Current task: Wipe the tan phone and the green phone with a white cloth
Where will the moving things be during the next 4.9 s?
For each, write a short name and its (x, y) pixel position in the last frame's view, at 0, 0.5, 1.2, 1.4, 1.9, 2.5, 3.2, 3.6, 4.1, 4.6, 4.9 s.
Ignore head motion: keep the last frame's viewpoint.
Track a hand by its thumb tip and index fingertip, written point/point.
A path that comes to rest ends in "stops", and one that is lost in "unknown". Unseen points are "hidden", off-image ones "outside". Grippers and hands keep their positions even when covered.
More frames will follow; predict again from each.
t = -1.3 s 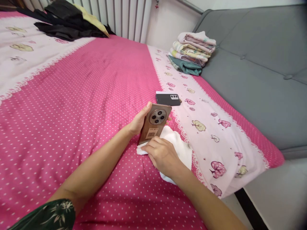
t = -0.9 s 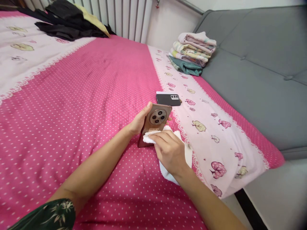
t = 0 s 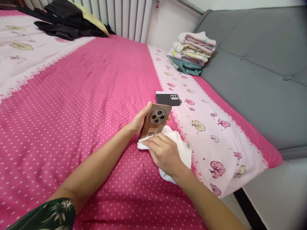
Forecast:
white cloth: (172, 151) (172, 150) (169, 156) (170, 153) (172, 151) (172, 151) (170, 154) (169, 156) (169, 155) (172, 151) (173, 150)
right hand: (150, 145)/(142, 144) (150, 146)/(142, 147) (163, 135)/(153, 131) (154, 141)/(145, 139) (148, 151)/(141, 152) (149, 149)/(142, 150) (157, 138)/(148, 136) (161, 135)/(153, 132) (159, 136)/(150, 133) (152, 143)/(144, 142) (149, 150)/(143, 151)

